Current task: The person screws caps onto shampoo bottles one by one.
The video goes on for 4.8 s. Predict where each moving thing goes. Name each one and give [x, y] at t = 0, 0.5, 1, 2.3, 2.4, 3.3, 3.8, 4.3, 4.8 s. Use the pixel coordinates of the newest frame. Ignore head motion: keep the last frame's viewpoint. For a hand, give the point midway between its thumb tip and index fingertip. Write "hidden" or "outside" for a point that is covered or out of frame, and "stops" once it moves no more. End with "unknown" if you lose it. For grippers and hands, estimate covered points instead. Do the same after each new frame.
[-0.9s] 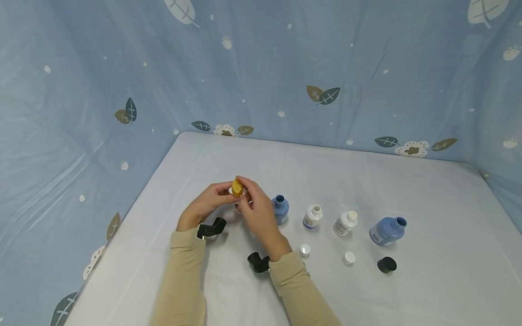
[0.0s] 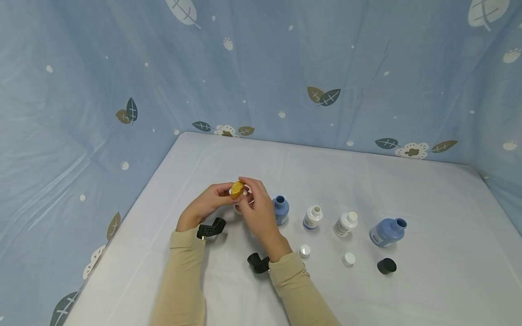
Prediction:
left hand: [239, 196] [239, 195] [239, 195] [238, 193] [238, 193] [238, 197] [237, 196] [237, 195] [232, 175]
right hand: [238, 188] [241, 188] [242, 188] [235, 189] [235, 188] [234, 188] [234, 190] [233, 186] [255, 173]

